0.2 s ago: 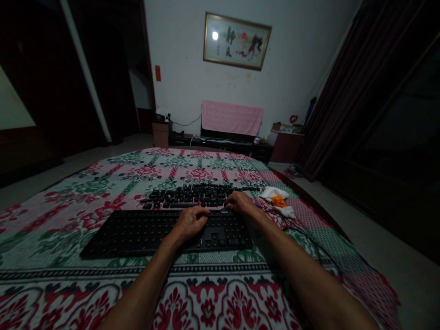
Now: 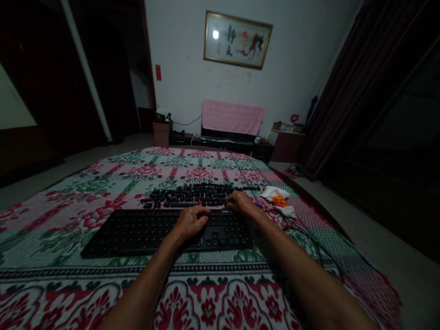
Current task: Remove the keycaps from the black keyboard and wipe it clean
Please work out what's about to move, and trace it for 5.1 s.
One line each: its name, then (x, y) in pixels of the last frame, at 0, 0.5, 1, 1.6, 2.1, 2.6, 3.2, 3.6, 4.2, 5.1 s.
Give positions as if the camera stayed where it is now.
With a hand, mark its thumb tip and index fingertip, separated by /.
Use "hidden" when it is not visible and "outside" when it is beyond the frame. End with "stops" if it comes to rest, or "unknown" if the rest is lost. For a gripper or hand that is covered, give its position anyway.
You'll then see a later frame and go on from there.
small black keycap prying tool: hidden (246, 197) (251, 202) (254, 203) (258, 205) (265, 201) (234, 228) (232, 232) (234, 227) (239, 217)
black keycap: hidden hidden hidden hidden hidden hidden hidden hidden (226, 238) (226, 223)
left hand: (205, 218)/(210, 214) (205, 217)/(211, 213) (208, 218)/(209, 209) (208, 219)/(210, 209) (208, 218)/(211, 205) (210, 219)/(212, 209) (210, 220)/(211, 211) (210, 220)/(211, 211) (210, 220)/(212, 211) (222, 226)/(227, 223)
right hand: (229, 205)/(226, 203) (242, 200)/(240, 194) (247, 205)/(243, 203) (248, 205)/(247, 204) (249, 207)/(250, 213) (256, 206)/(257, 209) (229, 239)/(226, 236) (227, 242)/(223, 243) (227, 237)/(227, 238) (231, 221)/(231, 220)

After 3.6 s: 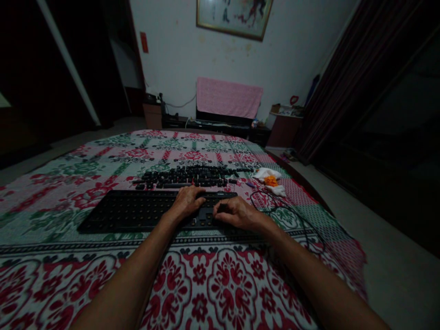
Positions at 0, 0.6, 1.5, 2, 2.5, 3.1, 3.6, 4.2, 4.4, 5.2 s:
small black keycap prying tool: (223, 208) (225, 203) (231, 195) (230, 188) (243, 175) (234, 175) (238, 175) (234, 199) (234, 197) (236, 192)
black keycap: hidden (217, 214) (218, 200) (219, 194) (236, 182) (229, 183) (229, 185) hidden hidden hidden
left hand: (203, 199)/(204, 191) (203, 199)/(205, 191) (214, 203)/(219, 201) (216, 198)/(221, 190) (207, 191)/(212, 186) (207, 196)/(211, 193) (208, 197)/(212, 193) (208, 199)/(213, 193) (208, 199)/(212, 193) (201, 197)/(205, 195)
right hand: (218, 217)/(214, 218) (218, 212)/(218, 214) (222, 198)/(222, 197) (221, 194)/(219, 193) (235, 180)/(235, 183) (231, 181)/(232, 186) (233, 179)/(238, 186) (229, 210)/(226, 206) (229, 207)/(226, 204) (229, 199)/(229, 198)

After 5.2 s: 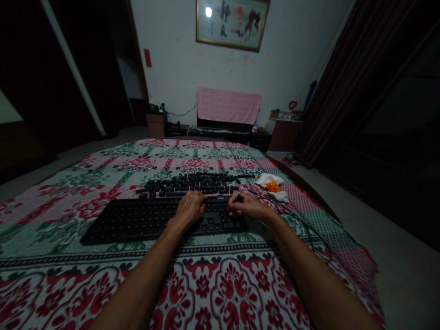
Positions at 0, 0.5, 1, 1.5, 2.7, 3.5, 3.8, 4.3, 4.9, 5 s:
small black keycap prying tool: (238, 199) (241, 197) (234, 208) (233, 211) (235, 206) (235, 203) (237, 197) (233, 199) stops
black keycap: hidden hidden hidden hidden hidden hidden (225, 209) (222, 207) (220, 201) (220, 201)
left hand: (203, 205)/(207, 203) (203, 204)/(206, 201) (203, 203)/(205, 200) (203, 203)/(206, 201) (203, 204)/(206, 201) (203, 204)/(207, 202) (214, 206)/(218, 201) (219, 210)/(220, 210) (214, 202)/(217, 199) (215, 201)/(217, 198)
right hand: (231, 207)/(230, 206) (233, 206)/(233, 201) (230, 221)/(226, 218) (230, 222)/(224, 221) (230, 218)/(228, 215) (228, 214)/(227, 210) (228, 206)/(228, 202) (225, 207)/(224, 205) (225, 205)/(222, 202) (224, 205)/(221, 201)

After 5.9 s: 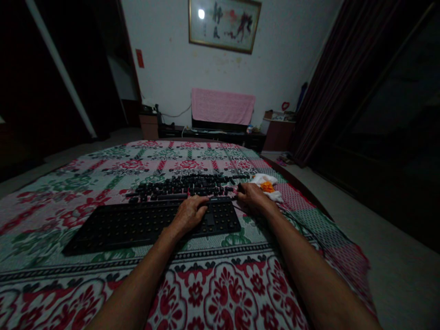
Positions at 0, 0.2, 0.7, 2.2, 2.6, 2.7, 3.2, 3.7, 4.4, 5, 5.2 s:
small black keycap prying tool: (241, 188) (242, 186) (240, 188) (244, 184) (236, 201) (238, 205) (236, 207) (233, 208) (227, 197) (227, 196) (232, 189)
black keycap: hidden hidden hidden hidden hidden hidden hidden hidden (219, 213) (216, 208) (229, 199)
left hand: (205, 207)/(209, 201) (205, 207)/(209, 201) (205, 207)/(209, 202) (206, 208)/(210, 204) (205, 209)/(210, 204) (205, 208)/(209, 205) (205, 209)/(209, 205) (205, 209)/(209, 205) (215, 216)/(218, 208) (214, 215)/(217, 214) (213, 212)/(216, 213)
right hand: (240, 194)/(239, 195) (240, 190)/(240, 191) (240, 191)/(238, 195) (244, 181)/(239, 185) (234, 208)/(230, 208) (238, 215)/(232, 214) (232, 219)/(227, 218) (230, 221)/(227, 221) (222, 204)/(219, 205) (221, 202)/(219, 202) (230, 198)/(227, 198)

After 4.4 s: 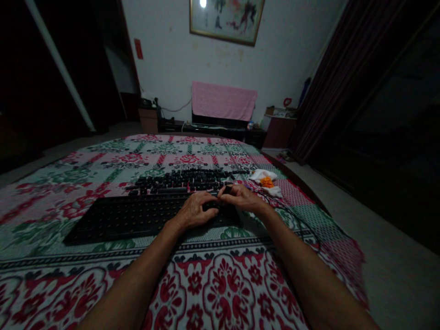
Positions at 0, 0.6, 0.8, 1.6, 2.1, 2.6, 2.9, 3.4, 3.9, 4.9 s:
small black keycap prying tool: (227, 191) (226, 190) (232, 184) (247, 182) (245, 185) (242, 186) (243, 185) hidden hidden hidden
black keycap: (218, 206) (215, 201) (228, 193) (235, 187) (234, 188) (234, 188) (234, 188) hidden hidden hidden
left hand: (214, 209)/(218, 202) (214, 208)/(217, 208) (212, 206)/(215, 207) (208, 201)/(210, 201) (209, 201)/(210, 202) (209, 202)/(211, 203) (209, 202)/(211, 203) (202, 198)/(206, 198) (198, 207)/(203, 207) (199, 208)/(202, 207)
right hand: (221, 198)/(219, 199) (221, 195)/(219, 196) (230, 192)/(226, 192) (238, 185)/(240, 187) (241, 189)/(240, 186) (241, 189)/(236, 185) (241, 187)/(238, 182) (232, 193)/(229, 192) (238, 191)/(232, 187) (264, 190)/(260, 184)

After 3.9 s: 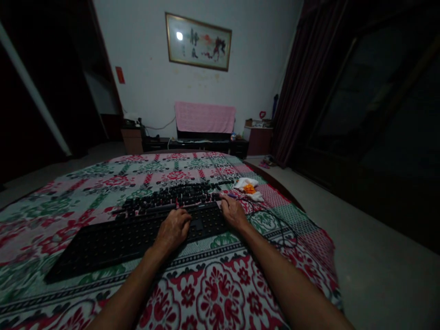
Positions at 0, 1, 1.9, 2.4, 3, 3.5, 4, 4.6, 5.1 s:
small white wipe: (256, 196) (256, 196) (261, 194) (268, 192) (255, 182) (232, 195) (206, 209) (198, 212) (202, 208)
crumpled orange cloth: (250, 189) (250, 189) (250, 189) (259, 189) (261, 189) stops
right hand: (224, 201)/(218, 198) (247, 196)/(244, 192) (259, 194)/(262, 190) (269, 190)/(267, 188) (254, 182)/(254, 178) unknown

